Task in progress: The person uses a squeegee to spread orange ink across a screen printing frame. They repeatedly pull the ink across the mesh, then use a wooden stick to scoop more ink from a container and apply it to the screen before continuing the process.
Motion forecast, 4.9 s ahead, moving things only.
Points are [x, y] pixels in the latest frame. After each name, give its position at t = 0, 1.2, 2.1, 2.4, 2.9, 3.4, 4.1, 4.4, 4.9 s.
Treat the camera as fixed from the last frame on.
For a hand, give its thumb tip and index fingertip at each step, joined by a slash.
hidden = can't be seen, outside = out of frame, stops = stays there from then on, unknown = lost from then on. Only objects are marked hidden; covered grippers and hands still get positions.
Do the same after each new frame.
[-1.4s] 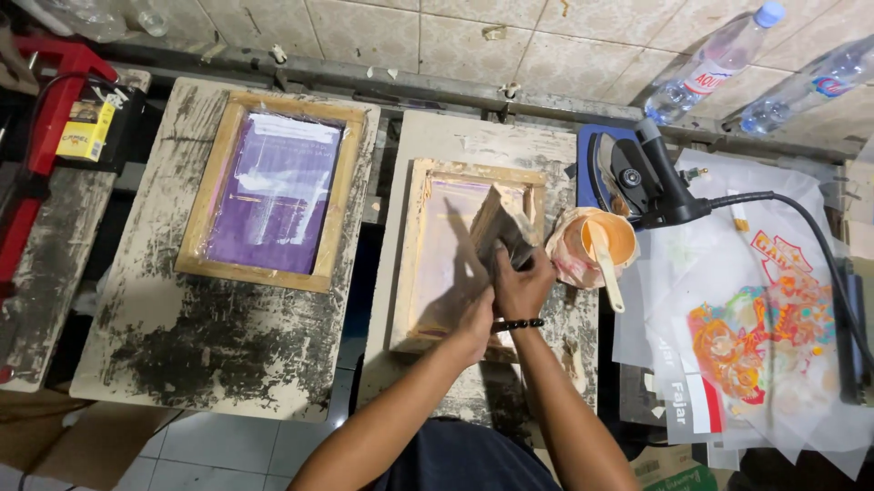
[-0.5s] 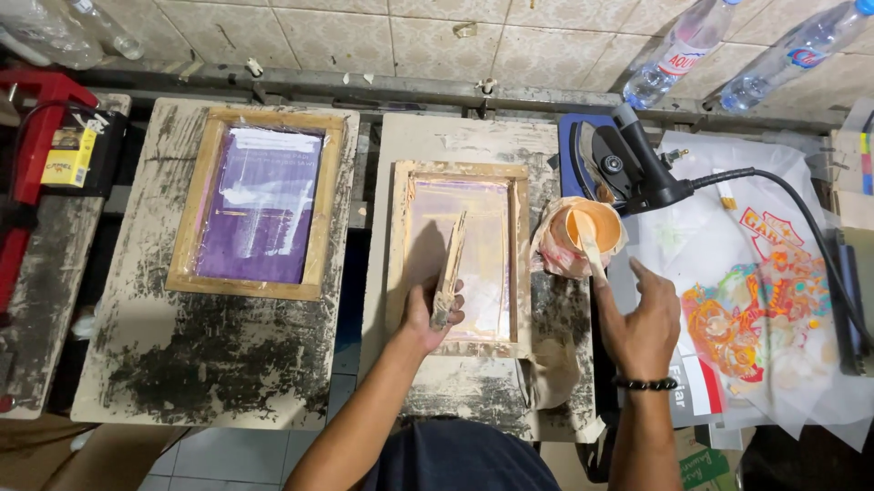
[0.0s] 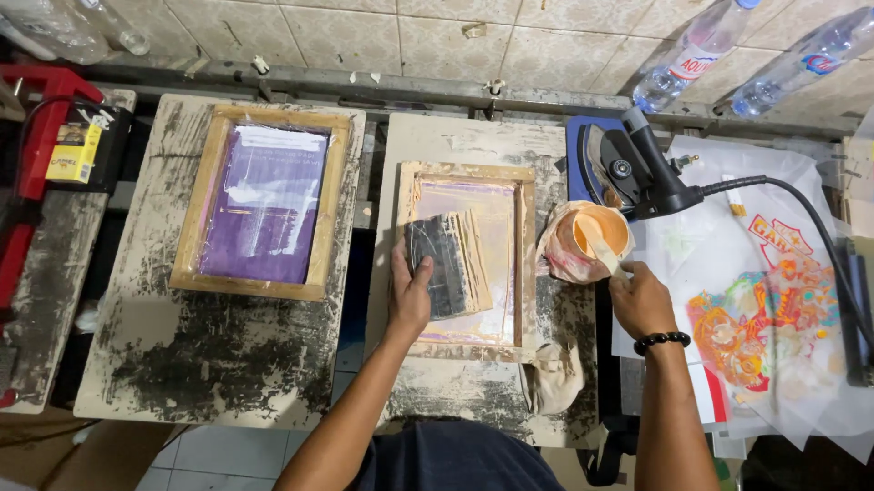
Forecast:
ink-stained squeegee: [448, 265] [446, 253] [448, 274] [446, 286] [435, 297] [422, 289] [426, 276] [441, 278] [443, 283]
flat wooden ink stick: [602, 251] [541, 306] [542, 265] [539, 248] [519, 231] [466, 247] [517, 289] [549, 275] [508, 282]
left hand: [435, 255]/[407, 240] [424, 246]/[408, 208] [424, 264]/[411, 224] [423, 274]/[408, 235] [411, 285]/[393, 254] [403, 276]/[382, 247] [402, 269]/[390, 246] [427, 274]/[445, 272] [444, 286]/[463, 279]
right hand: [615, 280]/[624, 268] [575, 314]/[569, 304] [569, 274]/[566, 262] [565, 257]/[563, 244] [536, 255]/[545, 244] [483, 303]/[476, 267] [542, 337]/[532, 311] [579, 326]/[567, 314] [543, 337]/[535, 317]

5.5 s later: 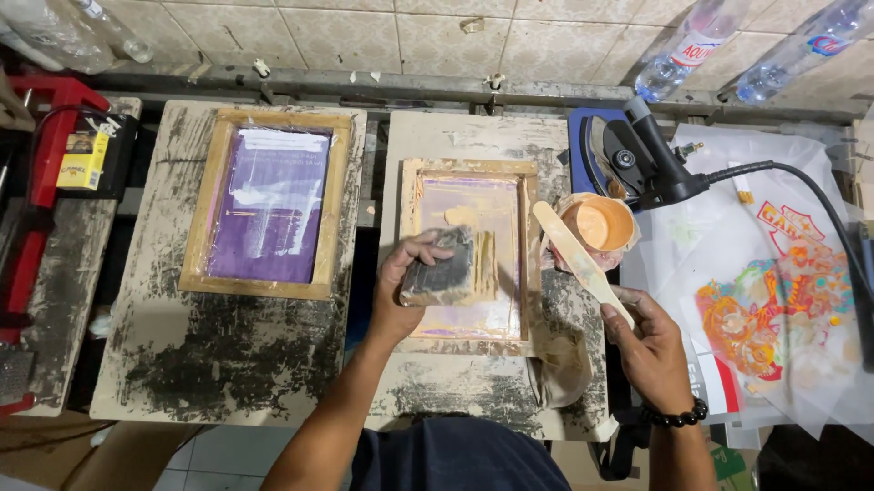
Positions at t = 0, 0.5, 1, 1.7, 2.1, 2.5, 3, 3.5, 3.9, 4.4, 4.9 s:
ink-stained squeegee: [449, 267] [457, 280] [444, 268] [449, 277] [448, 275] [447, 278] [433, 274] [434, 280] [440, 279] [430, 285] [425, 290]
flat wooden ink stick: [583, 266] [564, 253] [545, 265] [546, 304] [546, 308] [545, 319] [532, 266] [494, 237] [493, 256] [512, 281] [457, 256]
left hand: [453, 282]/[434, 262] [463, 294]/[440, 291] [450, 278]/[424, 273] [456, 281]/[433, 273] [448, 282]/[432, 270] [442, 279]/[433, 271] [423, 283]/[413, 276] [421, 288]/[411, 283] [426, 292]/[415, 283] [419, 294]/[404, 289] [418, 293]/[402, 294]
right hand: [608, 309]/[601, 292] [595, 277]/[593, 259] [580, 282]/[576, 264] [583, 321]/[578, 303] [580, 333]/[575, 314] [579, 344]/[571, 326] [562, 304]/[556, 282] [504, 296]/[504, 262] [500, 333]/[503, 293] [544, 324]/[528, 308] [489, 303]/[477, 272]

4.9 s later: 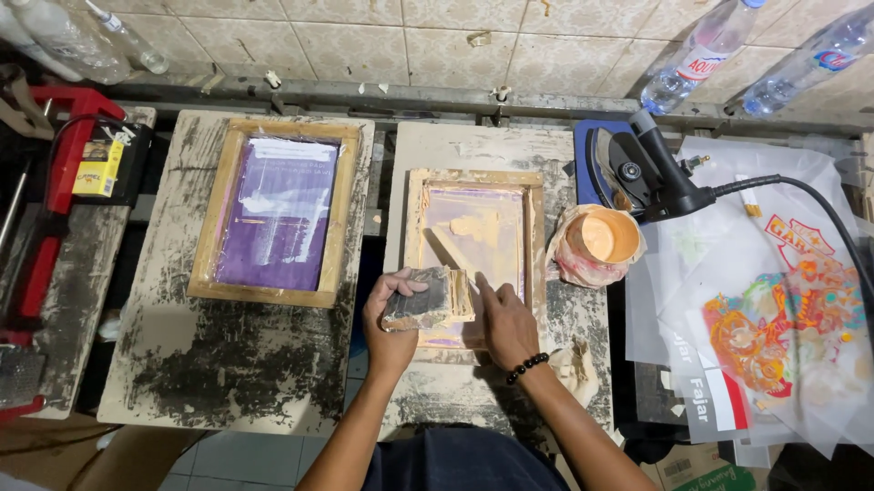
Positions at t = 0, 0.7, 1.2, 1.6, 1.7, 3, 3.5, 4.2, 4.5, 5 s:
ink-stained squeegee: [427, 297] [424, 296] [424, 301] [419, 300] [420, 300] [445, 289] [455, 276] [529, 221] [519, 210] [506, 203]
flat wooden ink stick: [460, 265] [459, 276] [493, 290] [465, 262] [465, 261] [606, 254] [613, 261] stops
left hand: [421, 301]/[404, 302] [420, 298]/[402, 301] [428, 308]/[401, 305] [425, 310]/[398, 305] [427, 312]/[399, 305] [453, 305]/[427, 281] [466, 272]/[442, 276] [398, 285]/[395, 282] [399, 285]/[401, 279] [404, 287]/[403, 279]
right hand: [492, 312]/[480, 280] [494, 341]/[491, 319] [519, 323]/[513, 301] [483, 300]/[485, 287] [480, 293]/[488, 289] [613, 284]/[620, 272] [472, 354]/[472, 280] [516, 258]/[535, 247] [509, 247]/[525, 230] [500, 222]/[506, 224]

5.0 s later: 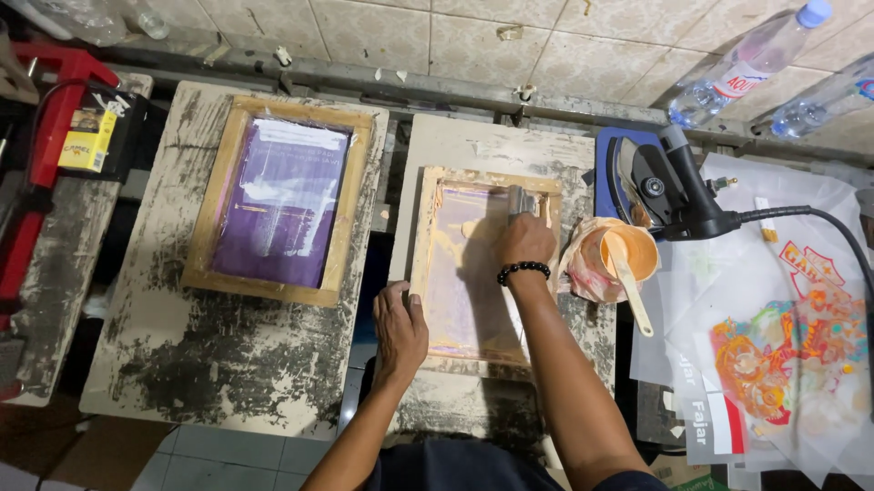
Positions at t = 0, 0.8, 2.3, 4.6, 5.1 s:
ink-stained squeegee: [519, 213] [463, 215] [475, 226] [488, 207] [475, 285]
right hand: [511, 232]/[517, 234] [486, 233]/[468, 216] [498, 229]/[489, 227] [501, 224]/[493, 216] [498, 278]/[479, 271]

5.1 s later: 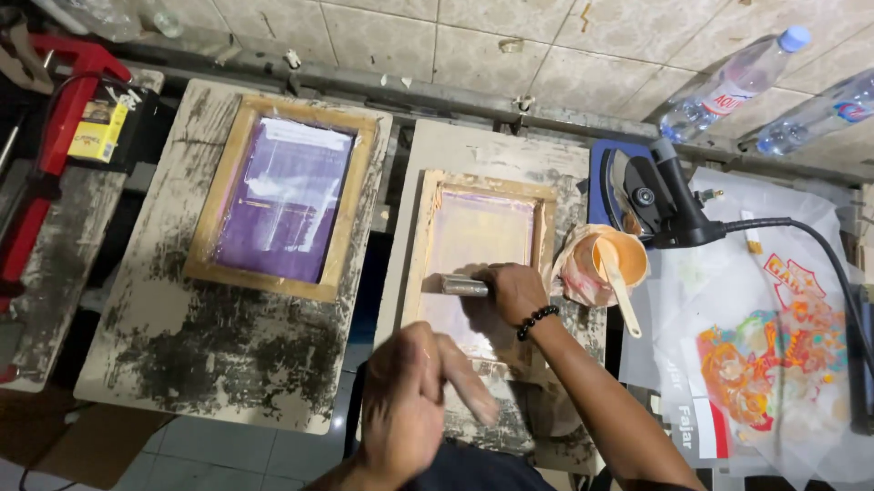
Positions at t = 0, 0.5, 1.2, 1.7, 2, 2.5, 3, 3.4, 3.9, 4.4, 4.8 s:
ink-stained squeegee: [470, 286] [472, 297] [458, 251] [470, 305] [470, 251] [479, 225] [471, 230] [470, 267] [484, 239] [475, 290] [471, 307]
left hand: [428, 364]/[447, 397] [412, 309]/[407, 299] stops
right hand: [493, 281]/[474, 274] [487, 299]/[476, 295] [478, 253]/[470, 255] [491, 301]/[484, 302] [485, 260]/[476, 251] [500, 231]/[493, 232] [486, 243]/[477, 236] [490, 278]/[479, 263] [505, 239]/[491, 236] [494, 306]/[485, 289] [479, 333]/[482, 321]

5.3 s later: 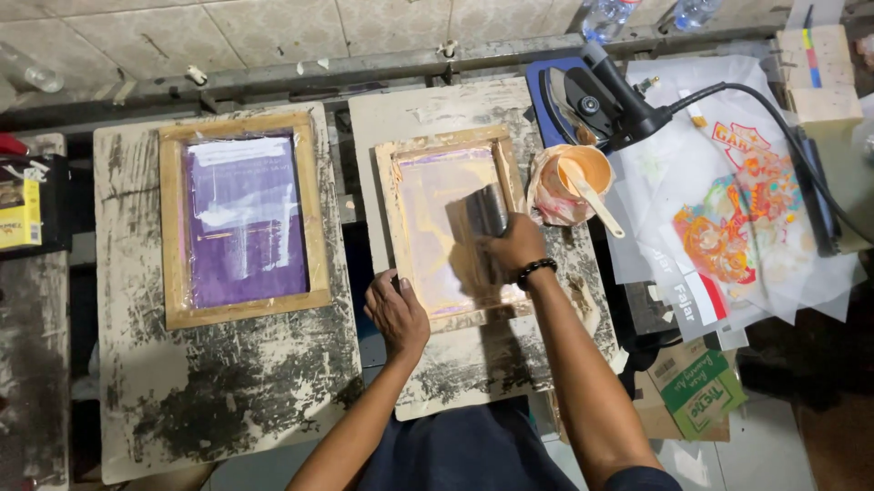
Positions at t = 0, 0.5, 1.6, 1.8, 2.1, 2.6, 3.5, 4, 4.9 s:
ink-stained squeegee: [488, 218] [473, 171] [439, 230] [435, 196] [446, 242] [439, 227] [424, 182] [435, 196] [445, 254]
right hand: [477, 246]/[487, 236] [484, 197]/[487, 183] [456, 228]/[448, 226] [451, 199]/[441, 199] [459, 250]/[444, 232] [458, 222]/[455, 220] [447, 184]/[449, 183] [459, 227]/[445, 204] [460, 241]/[457, 241]

